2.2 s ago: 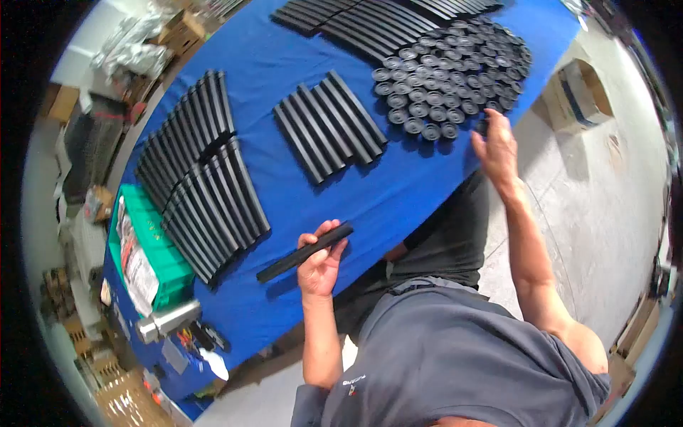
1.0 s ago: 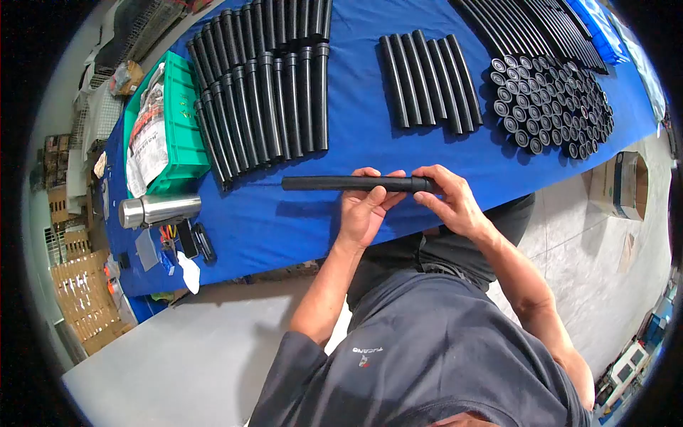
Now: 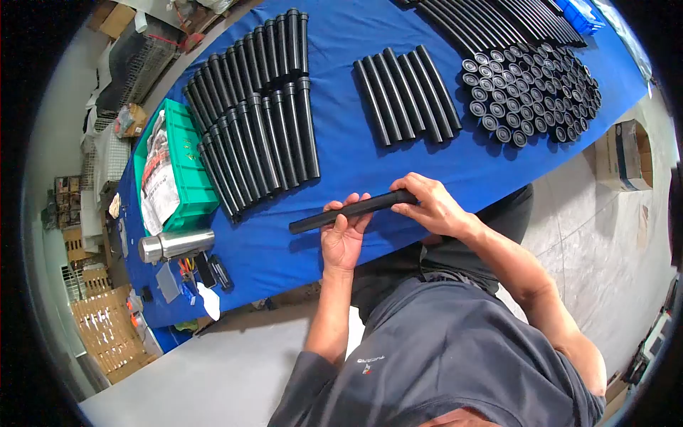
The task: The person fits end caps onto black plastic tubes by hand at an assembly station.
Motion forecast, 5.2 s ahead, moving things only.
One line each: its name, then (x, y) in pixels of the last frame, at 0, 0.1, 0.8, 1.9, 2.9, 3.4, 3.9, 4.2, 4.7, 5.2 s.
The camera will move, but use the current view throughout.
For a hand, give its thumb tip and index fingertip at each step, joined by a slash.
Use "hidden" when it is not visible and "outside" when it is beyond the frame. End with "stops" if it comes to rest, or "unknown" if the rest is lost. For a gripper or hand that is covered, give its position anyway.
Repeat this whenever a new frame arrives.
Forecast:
round black end cap: (408, 196) (406, 195) (411, 207) (408, 211) stops
right hand: (396, 209)/(395, 189) (396, 209)/(395, 188) (398, 219)/(398, 197) (394, 224)/(395, 202) (395, 220)/(395, 206) (394, 222)/(391, 206) stops

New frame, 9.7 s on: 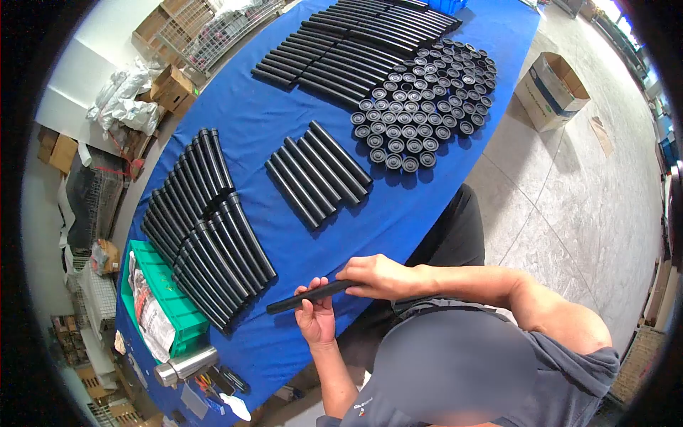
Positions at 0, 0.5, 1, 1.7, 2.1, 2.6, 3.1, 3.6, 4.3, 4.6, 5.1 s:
black plastic tube: (316, 295) (316, 295) (315, 294) (316, 294) (317, 292) (320, 288) (326, 294) (167, 218) (170, 205) stops
round black end cap: (355, 282) (357, 280) (357, 282) (356, 285) (360, 278) (359, 268) (310, 265) (147, 189) (152, 186) stops
right hand: (352, 295)/(341, 277) (353, 295)/(342, 278) (349, 299)/(339, 277) (353, 297)/(342, 278) (353, 291)/(343, 273) (351, 278)/(347, 267) (317, 280)/(306, 254) (325, 278)/(318, 269) stops

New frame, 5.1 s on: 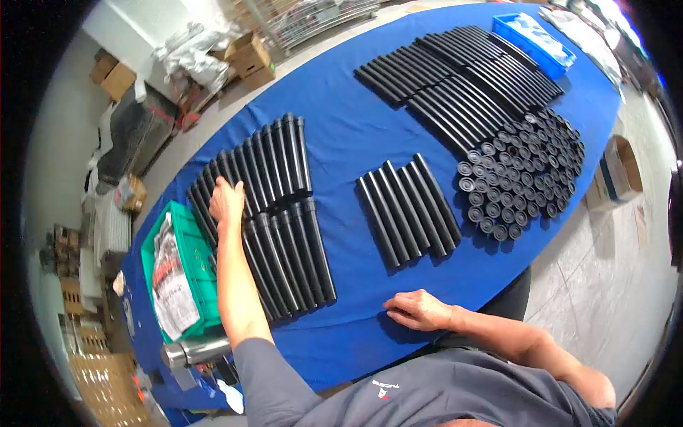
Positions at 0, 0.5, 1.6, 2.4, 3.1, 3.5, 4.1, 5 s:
black plastic tube: (379, 222) (379, 222) (379, 297) (378, 297) (372, 302) (397, 338) (366, 341) (384, 343)
round black end cap: (499, 233) (499, 233) (499, 233) (472, 261) stops
left hand: (240, 182)/(223, 183) (364, 229)/(357, 215) (387, 298)/(374, 277) (385, 297)/(374, 278) (375, 318)/(359, 292) (380, 353)/(383, 337) (379, 351)/(369, 335) (437, 409)/(435, 405)
right hand: (392, 317)/(389, 308) (395, 320)/(391, 311) (503, 249)/(514, 229) (468, 273)/(476, 257) (408, 321)/(402, 304) (416, 347)/(400, 326) (416, 352)/(396, 322) (414, 344)/(405, 330)

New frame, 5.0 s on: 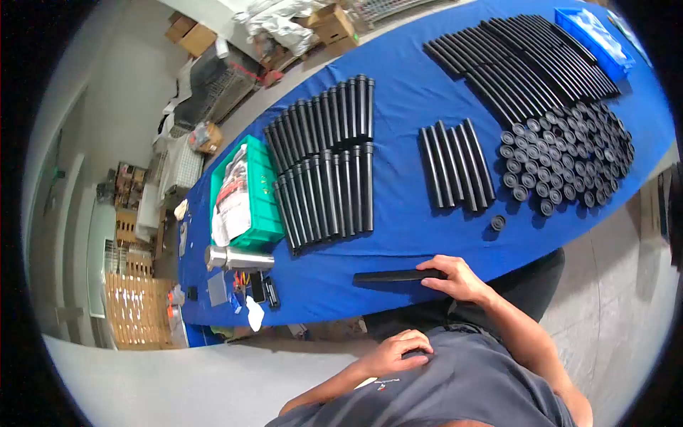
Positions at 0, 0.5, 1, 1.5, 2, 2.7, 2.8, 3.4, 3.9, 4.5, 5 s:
left hand: (424, 361)/(425, 357) (413, 365)/(411, 363) (402, 366)/(407, 363) (395, 361)/(403, 358) (406, 358)/(409, 356) (396, 355)/(398, 354) (396, 354)/(399, 352) (408, 355)/(410, 352) (398, 378)/(402, 380) (365, 388)/(374, 391) (400, 282)/(395, 262)

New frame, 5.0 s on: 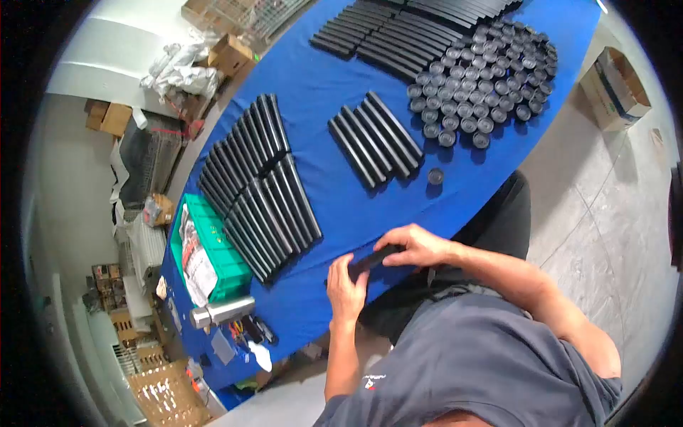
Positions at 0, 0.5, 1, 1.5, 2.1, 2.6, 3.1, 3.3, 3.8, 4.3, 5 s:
black plastic tube: (365, 264) (377, 260) (376, 257) (375, 253) (373, 254) (373, 254) (333, 269) (338, 270) (360, 262) (369, 253) (370, 262)
left hand: (366, 272)/(352, 256) (372, 274)/(366, 262) (373, 273)/(365, 261) (372, 271)/(363, 254) (369, 271)/(361, 256) (367, 271)/(362, 254) (344, 272)/(335, 258) (334, 275)/(328, 261) (351, 271)/(351, 263) (369, 262)/(353, 248) (369, 274)/(362, 261)

